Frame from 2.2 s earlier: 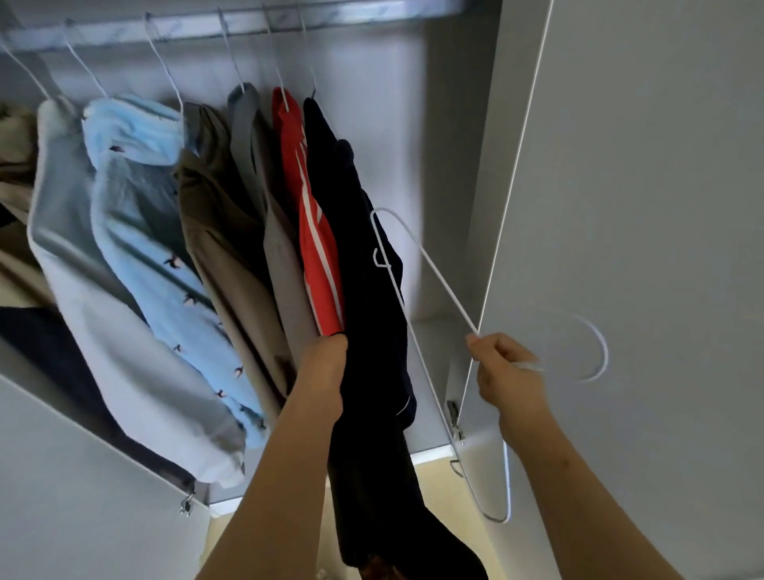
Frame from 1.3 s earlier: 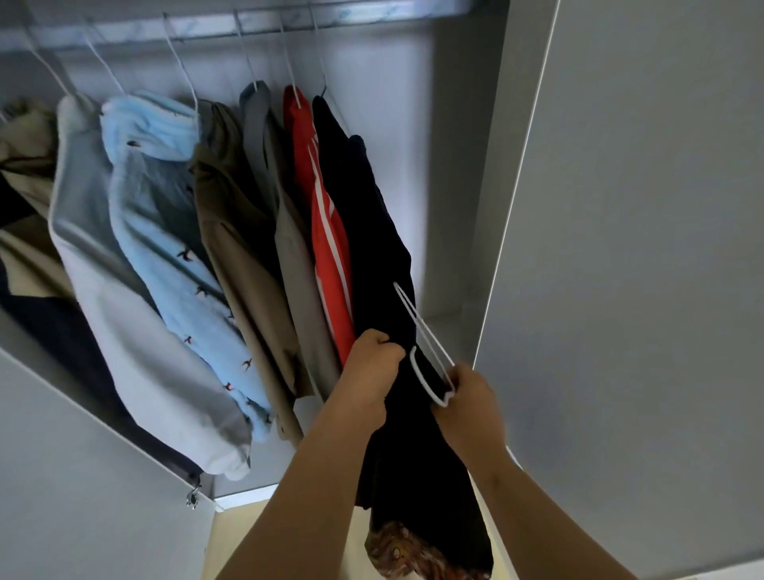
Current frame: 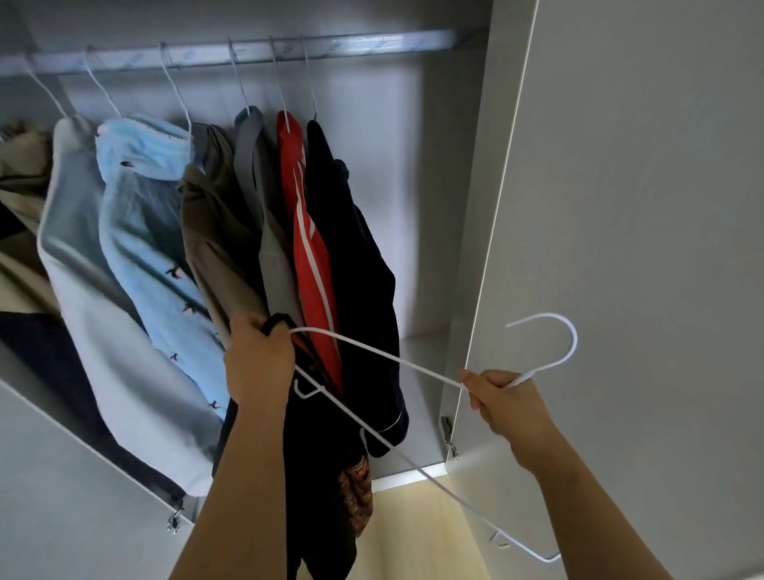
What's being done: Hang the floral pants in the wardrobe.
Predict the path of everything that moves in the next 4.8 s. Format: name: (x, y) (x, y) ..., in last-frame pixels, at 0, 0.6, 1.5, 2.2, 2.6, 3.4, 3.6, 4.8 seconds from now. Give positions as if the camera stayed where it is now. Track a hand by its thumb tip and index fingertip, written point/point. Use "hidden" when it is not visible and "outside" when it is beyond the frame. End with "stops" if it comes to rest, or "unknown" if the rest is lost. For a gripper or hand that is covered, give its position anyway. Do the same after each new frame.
white wire hanger: (460, 395) (463, 382) (400, 310) (322, 293) (286, 288) (218, 324) (226, 327) (326, 349)
black garment with colorful floral print: (316, 460) (371, 441) (347, 449) (276, 442) (282, 445) (297, 448) (305, 447) (315, 464)
left hand: (274, 318)/(262, 321) (426, 352)/(435, 354) (343, 317)/(348, 308) (270, 314)/(276, 305) (247, 319)/(252, 321) (205, 333)/(215, 349) (216, 333)/(221, 354) (316, 357)/(327, 365)
right hand: (460, 370)/(477, 403) (451, 367)/(447, 388) (378, 383)/(370, 363) (319, 409)/(330, 412) (386, 435)/(394, 429) (418, 360)/(429, 306) (437, 352)/(432, 318) (399, 372)/(395, 320)

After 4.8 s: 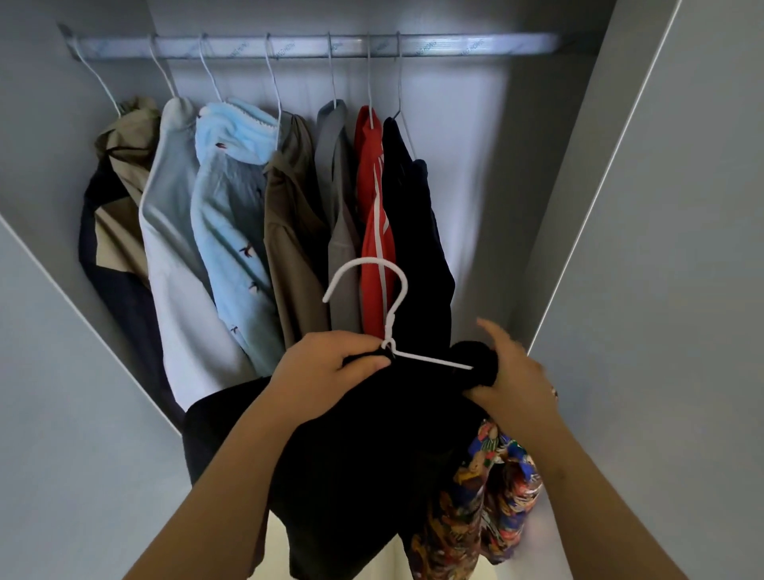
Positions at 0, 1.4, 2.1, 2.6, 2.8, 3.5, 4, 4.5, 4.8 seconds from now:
white wire hanger: (392, 348) (473, 357) (520, 388) (529, 321) (536, 305) (542, 298) (495, 196) (481, 72) (472, 101)
black garment with colorful floral print: (370, 460) (423, 471) (529, 517) (516, 411) (512, 372) (508, 359) (472, 274) (456, 183) (448, 200)
dark navy velvet garment on a hanger: (418, 257) (418, 257) (418, 257) (452, 214) (452, 192) (398, 215) (394, 192) (377, 180) (383, 180)
left hand: (386, 354)/(396, 365) (426, 358)/(435, 356) (441, 363)/(447, 368) (457, 258)/(462, 251) (493, 243)/(507, 226) (394, 278)/(393, 263) (432, 254)/(418, 257) (409, 126)/(402, 101) (408, 139)/(406, 129)
right hand: (460, 383)/(462, 329) (462, 365)/(497, 398) (525, 421)/(528, 430) (530, 348)/(525, 351) (537, 332)/(532, 332) (537, 322)/(531, 319) (490, 218)/(487, 212) (479, 94)/(470, 86) (476, 119)/(462, 114)

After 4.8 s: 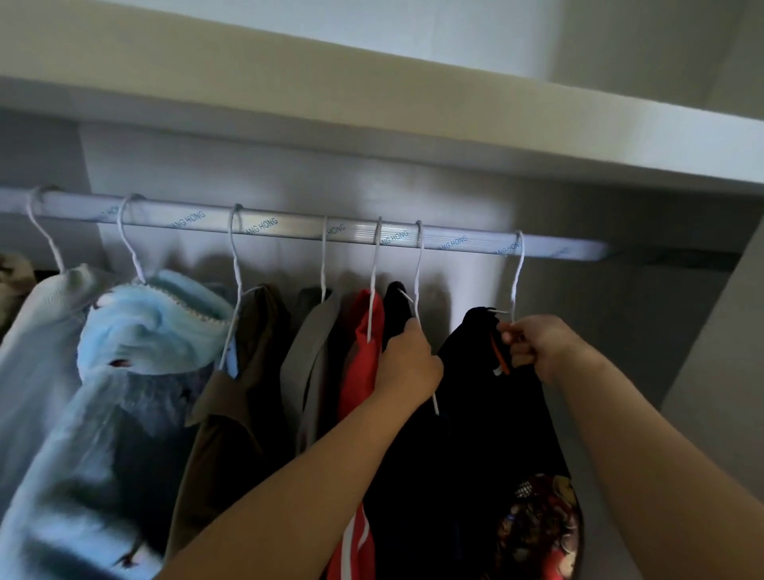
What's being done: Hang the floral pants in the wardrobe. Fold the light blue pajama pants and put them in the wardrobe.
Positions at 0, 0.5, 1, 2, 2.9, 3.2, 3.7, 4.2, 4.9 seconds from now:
white wire hanger: (512, 311) (512, 315) (569, 320) (544, 342) hidden hidden hidden hidden hidden
black garment with colorful floral print: (495, 460) (515, 486) (545, 519) outside outside outside hidden hidden hidden
dark navy velvet garment on a hanger: (400, 437) (437, 469) (449, 529) outside outside outside hidden hidden hidden
left hand: (428, 353)/(423, 335) (468, 372)/(457, 350) (444, 419)/(437, 362) (511, 543)/(466, 444) unknown
right hand: (516, 331)/(503, 328) (510, 378)/(514, 345) (595, 409)/(587, 387) (567, 525)/(563, 481) unknown

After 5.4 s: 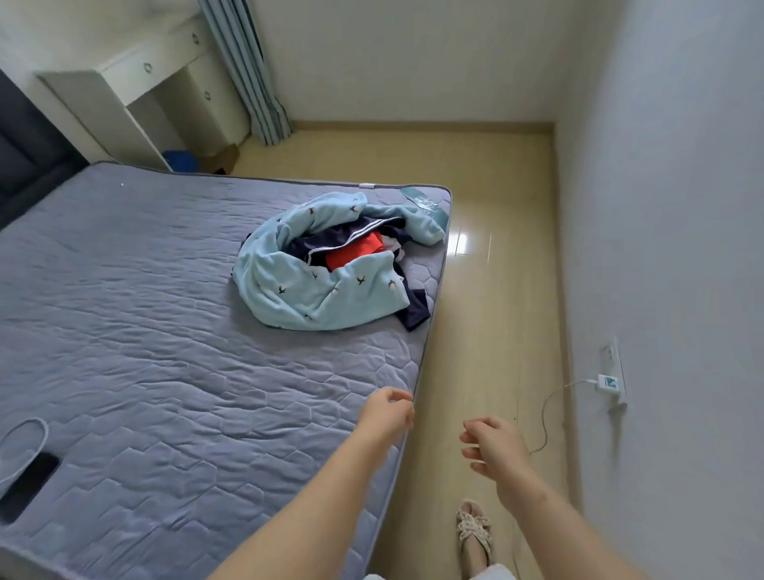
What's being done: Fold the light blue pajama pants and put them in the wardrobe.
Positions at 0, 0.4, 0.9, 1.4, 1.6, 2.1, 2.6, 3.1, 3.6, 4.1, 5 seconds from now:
light blue fleece pajama pants: (304, 275) (304, 275) (304, 275) (304, 275) (304, 275) (298, 244) (312, 228) (316, 236) (284, 257) (316, 238) (293, 262)
left hand: (405, 411)/(414, 400) (406, 306)/(414, 301) (360, 230)/(367, 224) (345, 205)/(348, 200) (343, 208)/(344, 205) (350, 231)/(350, 225) (319, 235)/(315, 222) (262, 183)/(252, 173) (187, 132)/(196, 135) (274, 127)/(274, 125) (210, 124)/(205, 117)
right hand: (467, 429)/(462, 428) (471, 309)/(466, 308) (412, 222)/(410, 225) (378, 190)/(375, 180) (366, 195)/(365, 199) (349, 199)/(349, 200) (316, 178)/(317, 170) (256, 129)/(257, 109) (275, 170)/(271, 168) (244, 114)/(249, 120) (286, 164)/(284, 166)

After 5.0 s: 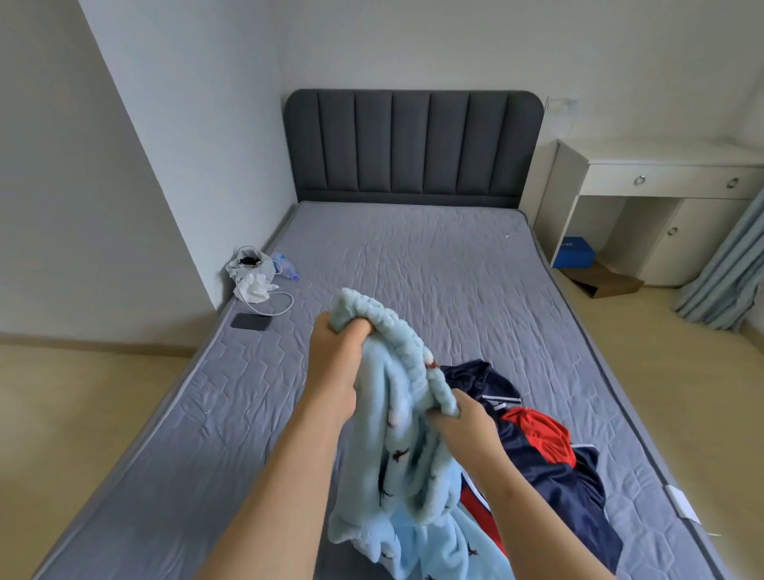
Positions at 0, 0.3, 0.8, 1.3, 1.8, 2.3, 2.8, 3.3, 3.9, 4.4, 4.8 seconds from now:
light blue fleece pajama pants: (394, 448) (406, 428) (359, 390) (362, 400) (395, 426) (397, 434) (376, 290) (345, 111) (334, 70) (329, 140) (356, 332)
left hand: (366, 319)/(367, 311) (399, 328)/(407, 322) (281, 249)/(310, 263) (286, 261)/(296, 271) (329, 352)/(346, 339) (349, 349)/(341, 348) (287, 120)/(293, 114) outside outside outside (284, 203)/(295, 202)
right hand: (431, 410)/(427, 409) (414, 323)/(423, 326) (380, 348)/(398, 300) (402, 360)/(397, 354) (395, 342)/(392, 326) (391, 352)/(408, 343) (440, 150)/(430, 138) outside outside outside (402, 182)/(426, 189)

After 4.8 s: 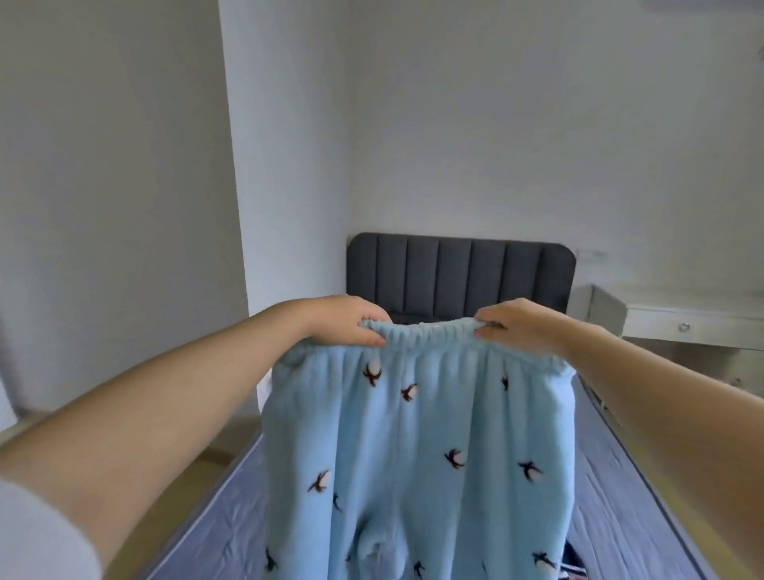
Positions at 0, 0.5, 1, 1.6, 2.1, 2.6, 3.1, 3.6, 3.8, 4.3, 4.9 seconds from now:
light blue fleece pajama pants: (418, 454) (414, 537) (421, 576) outside outside outside (389, 532) (371, 408) (370, 331) (365, 218) (370, 258)
left hand: (387, 340)/(393, 339) (392, 443)/(377, 420) (403, 456)/(382, 466) (455, 474)/(437, 478) (440, 462)/(457, 466) (466, 496)/(459, 440) (385, 416)/(412, 398) (345, 256)/(354, 251) (328, 161)/(340, 150) outside (309, 89)/(320, 103)
right hand: (473, 331)/(491, 337) (490, 419)/(478, 425) (449, 472)/(481, 469) (463, 477)/(452, 491) (476, 442)/(441, 455) (467, 433)/(432, 427) (421, 431)/(424, 403) (417, 271)/(416, 254) (446, 178)/(429, 157) outside (431, 60)/(396, 107)

